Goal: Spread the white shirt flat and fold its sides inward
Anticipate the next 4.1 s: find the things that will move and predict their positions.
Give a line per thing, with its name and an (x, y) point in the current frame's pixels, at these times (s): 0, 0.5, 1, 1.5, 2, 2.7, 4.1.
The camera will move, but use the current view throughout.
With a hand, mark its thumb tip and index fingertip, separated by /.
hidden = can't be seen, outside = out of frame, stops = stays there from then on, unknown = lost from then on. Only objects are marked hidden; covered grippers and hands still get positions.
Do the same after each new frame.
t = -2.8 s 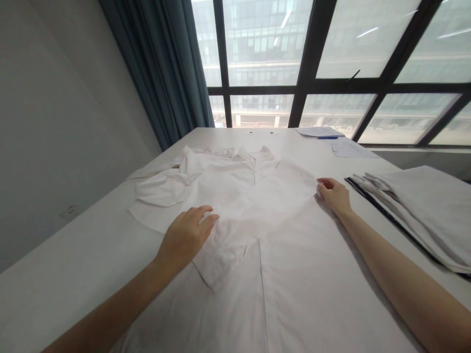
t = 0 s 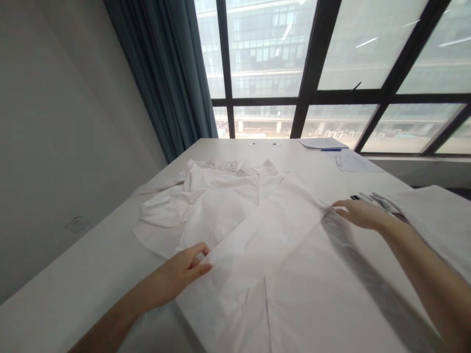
white long-sleeved shirt: (263, 263) (262, 258) (262, 250) (258, 245) (259, 241) stops
left hand: (213, 262)/(207, 266) (207, 273)/(219, 252) (262, 250)/(268, 225) (254, 213)/(256, 200) (238, 179)/(240, 174) (249, 178)/(247, 175) (244, 177)/(246, 169)

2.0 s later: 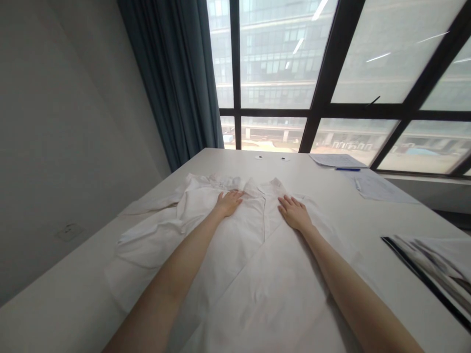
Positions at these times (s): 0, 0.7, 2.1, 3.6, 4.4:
left hand: (241, 199)/(244, 193) (254, 200)/(252, 195) (248, 199)/(251, 189) (249, 197)/(243, 188) (264, 212)/(269, 207)
right hand: (280, 206)/(279, 198) (277, 207)/(274, 201) (292, 203)/(283, 201) (284, 200)/(280, 195) (280, 207)/(269, 204)

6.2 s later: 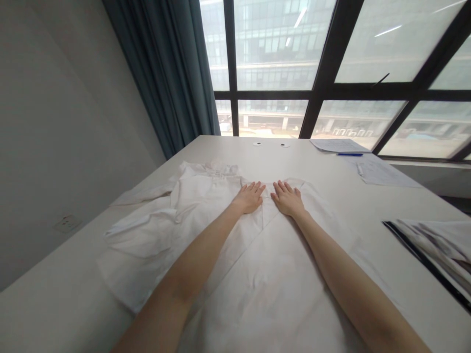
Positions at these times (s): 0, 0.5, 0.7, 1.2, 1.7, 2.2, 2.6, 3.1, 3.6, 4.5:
white long-sleeved shirt: (262, 270) (262, 270) (262, 270) (262, 271) (263, 269) (265, 270) (265, 270) (265, 270) (264, 280) (262, 301)
left hand: (261, 198)/(265, 187) (254, 194)/(250, 184) (249, 192)/(248, 183) (247, 193)/(247, 183) (247, 193)/(249, 183) (304, 263)/(299, 234) (302, 264)/(298, 233) (309, 297)/(314, 260) outside/(294, 330) outside/(239, 322)
right hand: (272, 193)/(273, 184) (280, 193)/(281, 184) (286, 192)/(285, 183) (284, 191)/(285, 182) (295, 190)/(298, 184) (298, 195)/(295, 187) (305, 216)/(302, 202) (308, 206)/(307, 193) (308, 205)/(306, 194) (295, 254)/(285, 231)

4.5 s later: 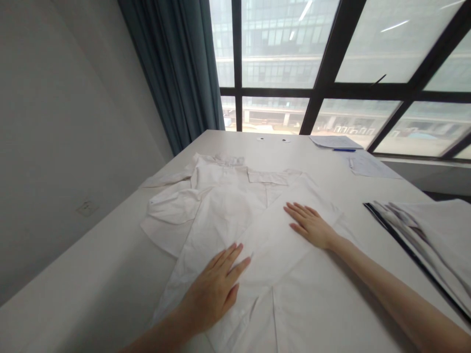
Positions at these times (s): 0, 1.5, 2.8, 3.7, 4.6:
left hand: (227, 282)/(251, 261) (233, 286)/(257, 272) (235, 288)/(258, 275) (236, 289)/(256, 277) (231, 276)/(252, 267)
right hand: (292, 224)/(284, 208) (275, 236)/(271, 243) (268, 240)/(267, 241) (271, 236)/(268, 242) (279, 231)/(273, 235)

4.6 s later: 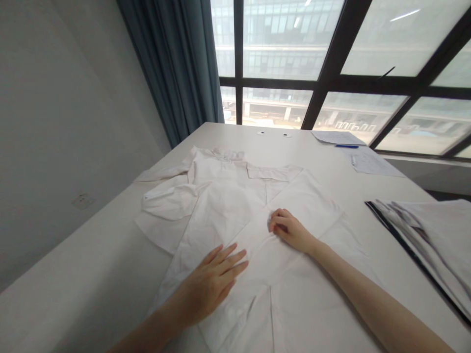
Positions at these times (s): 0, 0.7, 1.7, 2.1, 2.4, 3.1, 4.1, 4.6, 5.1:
left hand: (228, 275)/(250, 266) (267, 241)/(262, 237) (264, 237)/(272, 226) (264, 238)/(265, 217) (266, 240)/(272, 221) (273, 253)/(280, 234) (258, 321)/(270, 274) (247, 314)/(262, 272) (241, 335)/(261, 291)
right hand: (278, 229)/(271, 233) (289, 211)/(283, 210) (288, 213)/(280, 211) (274, 232)/(270, 223) (276, 224)/(274, 222) (292, 212)/(286, 211) (282, 211)/(278, 198) (269, 248)/(259, 228) (287, 211)/(282, 196)

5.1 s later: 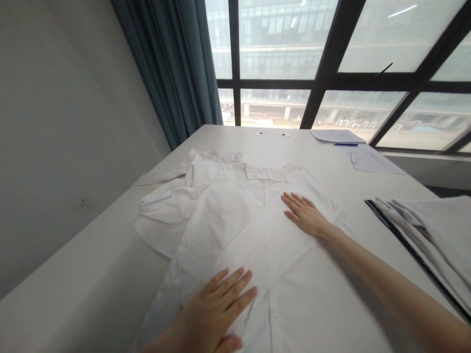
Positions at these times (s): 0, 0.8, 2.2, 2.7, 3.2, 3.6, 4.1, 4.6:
left hand: (240, 339)/(259, 294) (241, 341)/(257, 299) (247, 222)/(252, 199) (211, 213)/(221, 199) (206, 201)/(213, 188) (202, 195)/(210, 186) (218, 207)/(232, 199) (215, 210)/(230, 202)
right hand: (285, 211)/(280, 197) (297, 180)/(296, 174) (323, 227)/(319, 227) (357, 251)/(352, 249) (365, 250)/(366, 242) (373, 266)/(369, 261) (326, 287)/(324, 287) (323, 293)/(334, 305)

